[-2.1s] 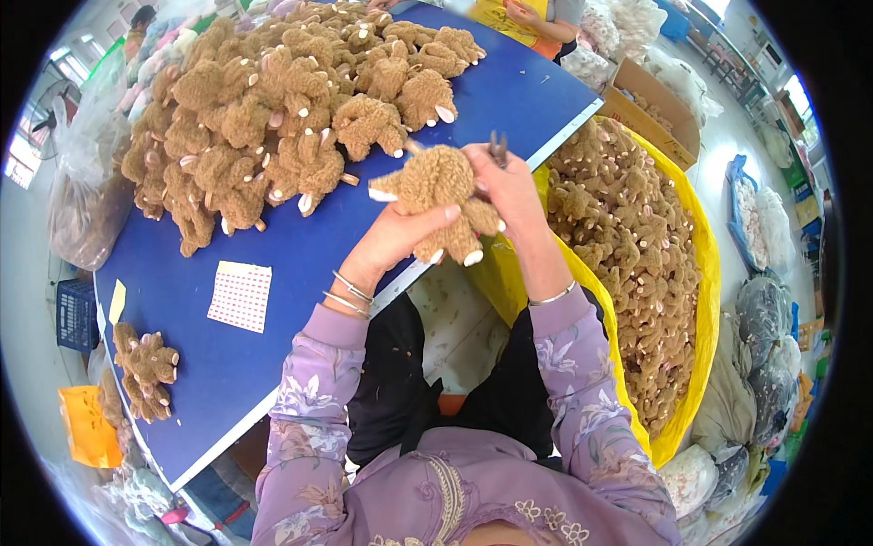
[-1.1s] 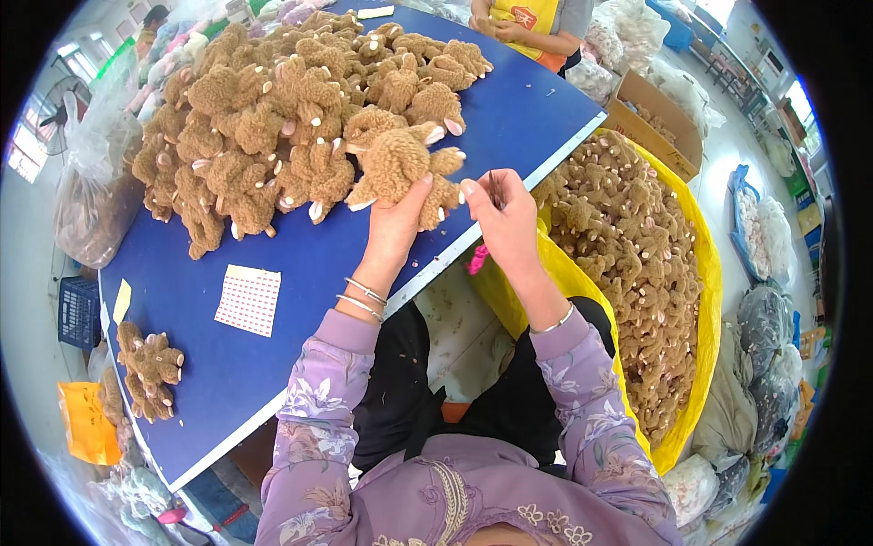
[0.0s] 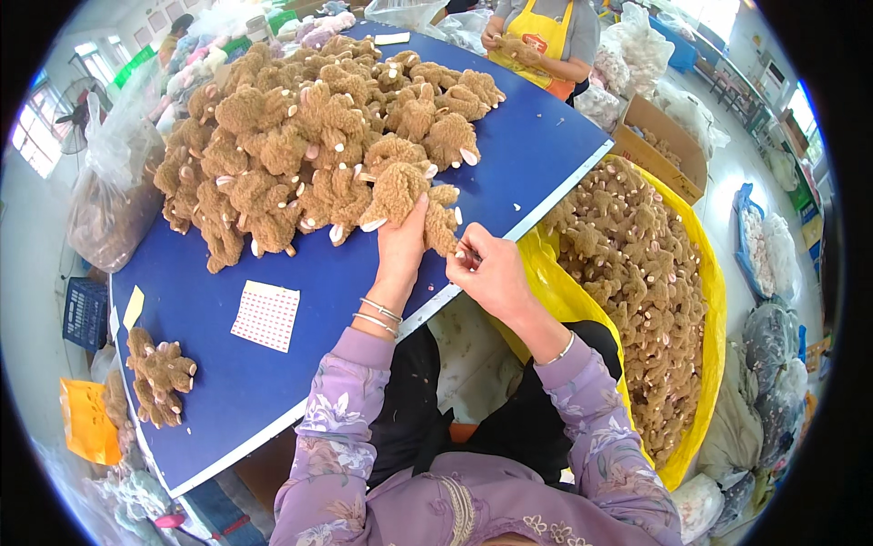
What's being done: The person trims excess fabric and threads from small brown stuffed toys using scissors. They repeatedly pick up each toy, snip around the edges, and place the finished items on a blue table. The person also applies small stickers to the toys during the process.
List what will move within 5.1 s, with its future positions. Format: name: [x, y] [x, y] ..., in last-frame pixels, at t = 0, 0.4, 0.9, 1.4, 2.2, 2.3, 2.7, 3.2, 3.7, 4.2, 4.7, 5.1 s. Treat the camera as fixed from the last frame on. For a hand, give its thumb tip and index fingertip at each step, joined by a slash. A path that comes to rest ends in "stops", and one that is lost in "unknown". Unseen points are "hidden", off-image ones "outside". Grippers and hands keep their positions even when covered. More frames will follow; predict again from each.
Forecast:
small thread snips with pink cord: [468, 254] [491, 233] [492, 232] [465, 276] [523, 200] [523, 201] [519, 209] [516, 214] [561, 193] [494, 217] [485, 246] [487, 239]
brown plush toy: [412, 201] [416, 198] [424, 202] [419, 212] [476, 227] [477, 228] [475, 238] [475, 242] [698, 169] hidden hidden hidden
brown plush toy: [336, 199] [336, 199] [336, 199] [336, 199] [336, 199] [336, 199] [336, 199] [336, 199] [341, 195] [446, 226] [444, 217] [451, 204]
left hand: [424, 198]/[422, 193] [426, 195]/[427, 185] [436, 202]/[440, 196] [412, 196]/[418, 185] [480, 256]/[481, 213] [481, 255]/[482, 212] [476, 266]/[484, 238] [467, 271]/[478, 256] [349, 209]/[329, 194] [423, 228]/[437, 221] [422, 209]/[431, 197] [446, 219]/[442, 209]
right hand: [453, 258]/[468, 252] [465, 236]/[479, 218] [466, 226]/[474, 224] [453, 272]/[456, 263] [493, 207]/[483, 205] [494, 207]/[484, 206] [490, 215]/[482, 212] [488, 215]/[484, 213] [549, 191]/[533, 189] [470, 222]/[468, 214] [473, 221]/[467, 225] [465, 241]/[469, 218]

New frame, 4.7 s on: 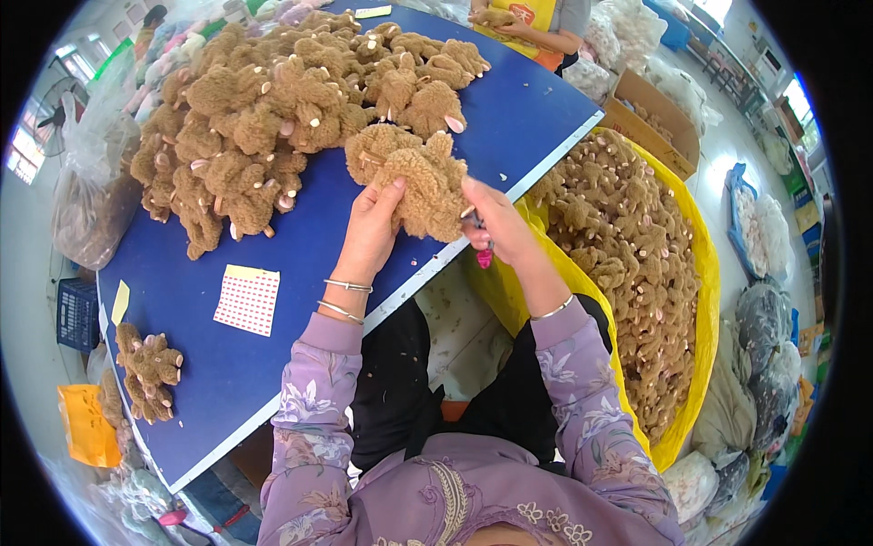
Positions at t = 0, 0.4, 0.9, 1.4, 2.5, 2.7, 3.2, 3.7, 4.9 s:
small thread snips with pink cord: [472, 218] [473, 211] [492, 189] [491, 175] [502, 189] [500, 193] [501, 198] [492, 216] [458, 220]
brown plush toy: [427, 188] [435, 175] [432, 200] [453, 221] [440, 198] [436, 193] [419, 193] [402, 184] [403, 174]
left hand: [404, 181]/[414, 168] [430, 190]/[426, 180] [429, 192]/[435, 179] [452, 231]/[456, 204] [444, 221]/[445, 189] [441, 218]/[440, 187] [433, 196]/[431, 176] [398, 174]/[403, 162] [414, 185]/[411, 175]
right hand: [459, 192]/[452, 196] [450, 213]/[454, 190] [465, 185]/[466, 172] [465, 187]/[455, 182] [469, 185]/[463, 180] [466, 191]/[465, 188] [464, 199]/[471, 180] [465, 213]/[467, 198] [432, 220]/[442, 210]

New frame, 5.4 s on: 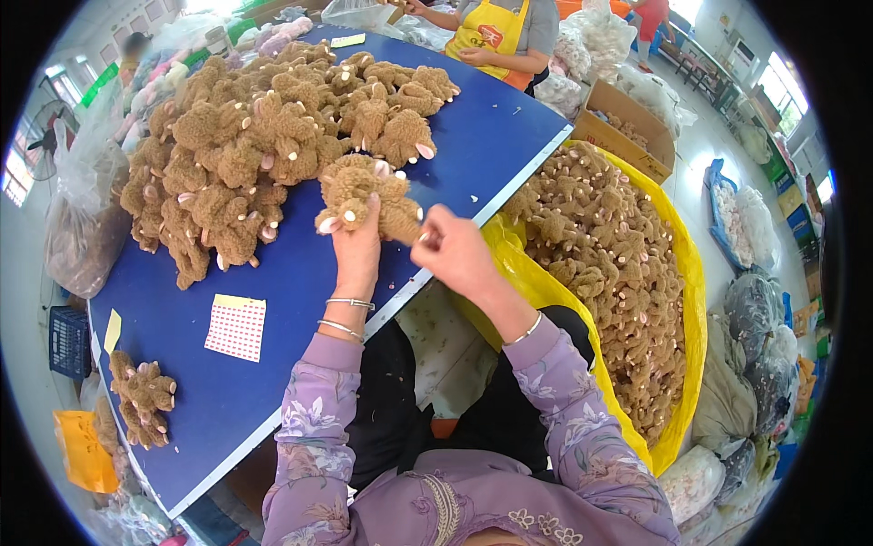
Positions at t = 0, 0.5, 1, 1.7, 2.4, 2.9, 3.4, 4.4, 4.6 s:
small thread snips with pink cord: [431, 238] [466, 210] [494, 190] [486, 195] [505, 232] [473, 198] [482, 197] [467, 200] [460, 231]
brown plush toy: [371, 202] [414, 234] [423, 209] [441, 245] [480, 166] hidden hidden hidden hidden
brown plush toy: [344, 169] [344, 169] [344, 169] [344, 169] [344, 169] [380, 192] [412, 228] stops
left hand: [373, 196]/[368, 187] [414, 216]/[418, 211] [393, 205]/[405, 209] [428, 241]/[429, 226] [337, 184]/[352, 186] [376, 210]/[358, 180] [400, 243]/[395, 210] [402, 240]/[394, 209] [408, 238]/[398, 209]
right hand: [419, 244]/[434, 236] [438, 216]/[441, 211] [471, 186]/[465, 193] [474, 188]/[454, 196] [516, 180]/[498, 181] [450, 199]/[447, 206] [446, 202]/[447, 206] [457, 203]/[454, 217] [434, 239]/[442, 210]

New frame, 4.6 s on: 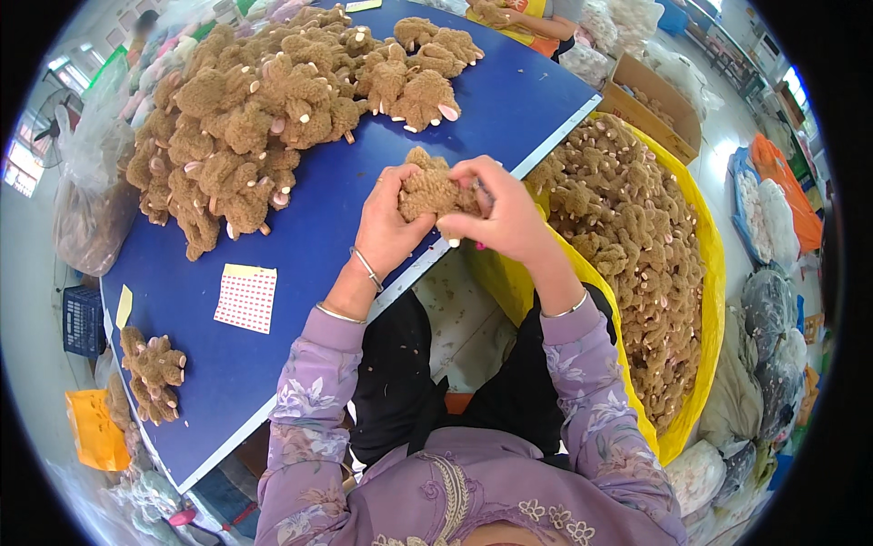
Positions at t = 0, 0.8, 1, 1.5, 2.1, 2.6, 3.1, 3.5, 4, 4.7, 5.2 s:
small thread snips with pink cord: [483, 199] [502, 168] [517, 154] [514, 153] [490, 171] [503, 156] [478, 180] [465, 194] [481, 182] [478, 202] [457, 216]
brown plush toy: [436, 192] [438, 196] [439, 194] [437, 193] [456, 216] [462, 221] [416, 166] [401, 179] [422, 192] [415, 172] [408, 171]
left hand: [427, 205]/[417, 173] [425, 190]/[431, 185] [416, 188]/[426, 176] [399, 177]/[425, 170] [447, 227]/[455, 204] [443, 210]/[458, 196] [390, 181]/[396, 150] [362, 165]/[373, 147] [381, 184]/[399, 162] [383, 160]/[397, 159] [364, 162]/[383, 156]
right hand: [455, 206]/[464, 176] [468, 173]/[465, 171] [485, 157]/[480, 171] [492, 149]/[486, 164] [464, 171]/[459, 179] [485, 146]/[478, 167] [450, 186]/[443, 176] [444, 205]/[446, 194] [454, 191]/[458, 164] [448, 197]/[461, 177] [428, 215]/[439, 208]

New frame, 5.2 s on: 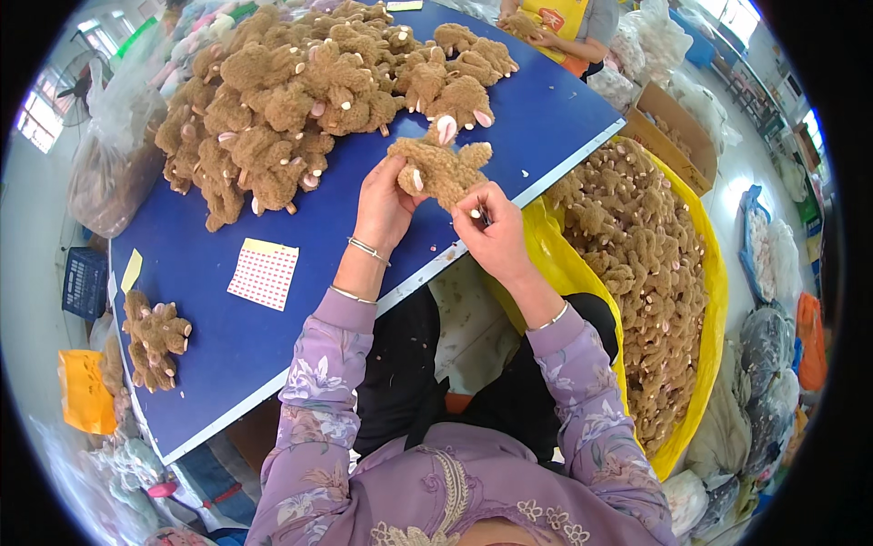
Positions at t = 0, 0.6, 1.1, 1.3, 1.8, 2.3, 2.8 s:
small thread snips with pink cord: [482, 216] [480, 192] [482, 199] [483, 197] [505, 186] [476, 190] [493, 181]
brown plush toy: [442, 167] [414, 197] [422, 184] [413, 186] [403, 185] [414, 186] [426, 196]
left hand: [397, 154]/[416, 151] [366, 166]/[404, 162] [405, 176]/[419, 179] [379, 167]/[404, 168] [367, 165]/[395, 166] [409, 178]/[418, 173] [416, 181]/[433, 184]
right hand: [454, 212]/[466, 207] [445, 201]/[447, 181] [454, 196]/[454, 199] [455, 194]/[452, 199] [484, 180]/[474, 187] [444, 205]/[450, 200] [464, 185]/[459, 182]

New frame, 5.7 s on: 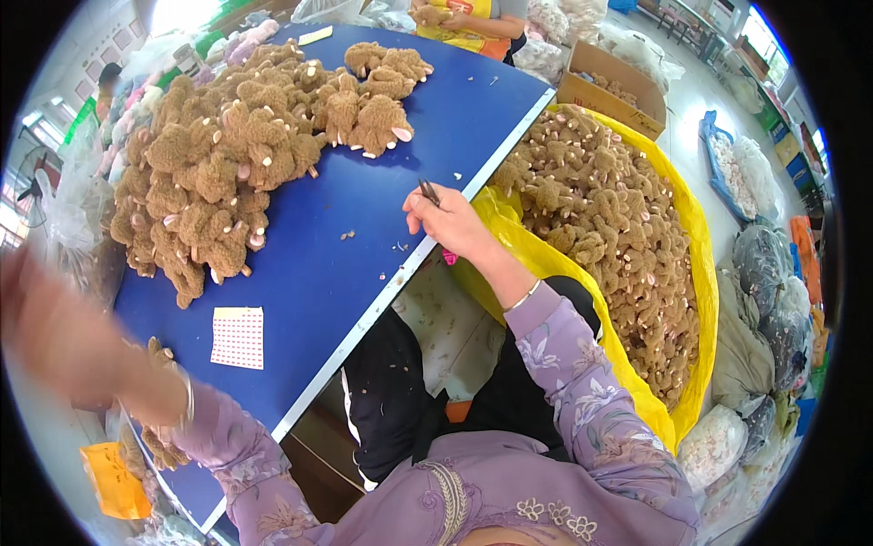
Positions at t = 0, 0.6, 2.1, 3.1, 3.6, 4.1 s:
small thread snips with pink cord: [430, 195] [435, 191] [443, 218] [415, 216] [412, 223] [428, 206]
brown plush toy: hidden [337, 202] [414, 252] [378, 219] [376, 217] [364, 221]
right hand: [412, 200]/[409, 210] [418, 192]/[412, 206] [421, 242]/[423, 240] [387, 229]/[397, 206] [387, 234]/[398, 219] [397, 209]/[410, 212]

